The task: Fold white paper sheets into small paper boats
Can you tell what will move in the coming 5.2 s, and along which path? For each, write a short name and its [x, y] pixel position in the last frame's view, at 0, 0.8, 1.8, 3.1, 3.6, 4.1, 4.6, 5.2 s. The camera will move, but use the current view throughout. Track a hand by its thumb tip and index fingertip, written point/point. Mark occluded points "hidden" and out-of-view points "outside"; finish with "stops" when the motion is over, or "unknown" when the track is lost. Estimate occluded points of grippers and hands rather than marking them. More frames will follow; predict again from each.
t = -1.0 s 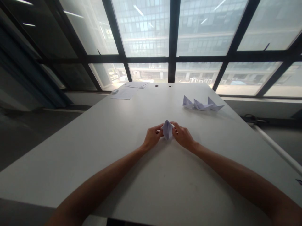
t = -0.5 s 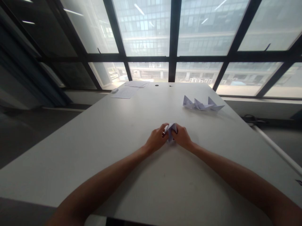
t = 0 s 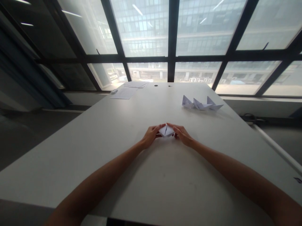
white paper boat: [167, 131] [166, 128] [166, 129] hidden [152, 110] [193, 106] [192, 103] [192, 102]
white paper boat: [187, 102] [187, 102] [187, 102] [187, 102] [158, 105] [126, 107] [121, 111] [121, 111]
white paper boat: [200, 105] [200, 105] [200, 105] [198, 104] [140, 113] [135, 116] [114, 121] [114, 121]
white folded paper sheet: [214, 104] [214, 104] [214, 104] [209, 103] [151, 119] [143, 121] [143, 119] [143, 113]
left hand: [162, 127]/[167, 125] [160, 123]/[161, 124] [163, 131]/[161, 120] [181, 101]/[180, 99] unknown
right hand: [172, 128]/[166, 124] [173, 124]/[173, 128] [170, 128]/[172, 125] unknown

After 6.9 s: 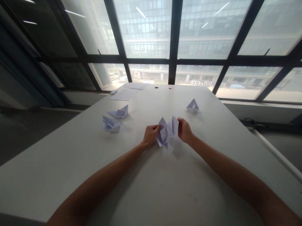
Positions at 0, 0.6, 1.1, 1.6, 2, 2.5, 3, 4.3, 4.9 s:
white folded paper sheet: [168, 132] [165, 128] [164, 128] [161, 127] [161, 126] [166, 119] [166, 119] [165, 133] [166, 134]
left hand: [162, 125]/[161, 132] [158, 122]/[158, 124] [157, 121]/[157, 121] [156, 120]/[156, 118] [154, 118]/[156, 118] [158, 122]/[153, 119] [156, 122]/[154, 117] [164, 135]/[162, 126] unknown
right hand: [177, 120]/[177, 123] [170, 126]/[170, 126] [171, 126]/[173, 131] [170, 129]/[170, 130] [168, 131]/[167, 127] [179, 120]/[179, 119] [183, 118]/[183, 117] [180, 124]/[180, 120] [171, 129]/[175, 122]

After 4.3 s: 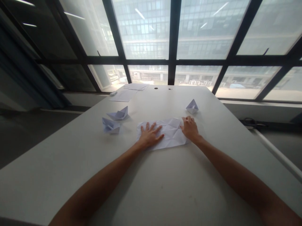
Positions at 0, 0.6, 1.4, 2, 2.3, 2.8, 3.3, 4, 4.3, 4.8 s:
white folded paper sheet: [165, 134] [166, 135] [169, 139] [168, 137] [168, 137] [168, 135] [167, 132] [170, 138] [170, 137] [167, 137]
right hand: [180, 125]/[180, 120] [171, 130]/[175, 123] [173, 130]/[172, 125] [171, 133]/[172, 125] [174, 132]/[174, 124] [176, 129]/[177, 129] [178, 126]/[182, 117] [173, 133]/[169, 124] [168, 135]/[168, 127] [172, 135]/[173, 126]

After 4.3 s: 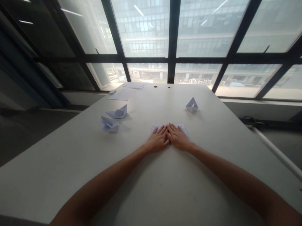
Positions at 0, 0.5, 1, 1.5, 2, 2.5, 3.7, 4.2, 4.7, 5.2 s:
white folded paper sheet: [169, 135] [167, 136] [167, 140] [170, 140] [169, 140] [171, 142] [166, 134] [167, 131] [167, 136] [166, 137]
left hand: [171, 139]/[170, 127] [166, 138]/[161, 127] [162, 130]/[164, 123] [170, 140]/[171, 128] [170, 140]/[170, 130] [167, 141]/[171, 130] [164, 133]/[164, 132] [160, 124]/[156, 116] [160, 130]/[164, 126] [165, 135]/[166, 128]
right hand: [167, 134]/[167, 126] [172, 133]/[173, 124] [173, 134]/[171, 125] [168, 135]/[167, 127] [170, 134]/[171, 124] [173, 133]/[171, 124] [171, 133]/[169, 133] [172, 128]/[172, 122] [172, 134]/[171, 130] [164, 146]/[162, 130]

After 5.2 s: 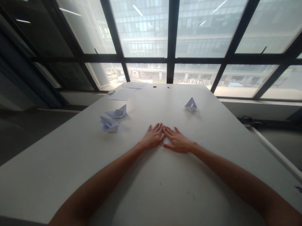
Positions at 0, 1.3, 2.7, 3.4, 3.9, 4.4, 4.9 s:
white folded paper sheet: [165, 137] [165, 133] [171, 132] [169, 135] [169, 135] [166, 136] [167, 138]
left hand: [164, 135]/[165, 127] [160, 128]/[163, 122] [169, 141]/[171, 132] [167, 138]/[164, 126] unknown
right hand: [163, 146]/[162, 129] [164, 140]/[162, 130] [177, 123]/[176, 123] [174, 125]/[175, 126] [175, 124]/[176, 127] [169, 132]/[166, 134] [171, 132]/[170, 126]

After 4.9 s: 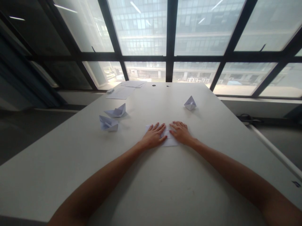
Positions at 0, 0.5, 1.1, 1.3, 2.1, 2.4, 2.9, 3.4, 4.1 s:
white folded paper sheet: [167, 136] [167, 136] [167, 135] [167, 136] [161, 133] [160, 132] [164, 137] stops
left hand: [167, 137]/[167, 126] [167, 137]/[168, 127] [167, 136]/[168, 127] [165, 134]/[166, 126] [158, 131]/[158, 123] [157, 131]/[157, 122] [165, 135]/[164, 125] [164, 133]/[163, 125] [161, 130]/[160, 123]
right hand: [171, 131]/[169, 125] [170, 130]/[170, 122] [170, 131]/[168, 124] [170, 132]/[166, 126] [172, 133]/[169, 135] [173, 129]/[170, 131] [167, 137]/[162, 137] [167, 136]/[162, 137] [168, 136]/[161, 133]

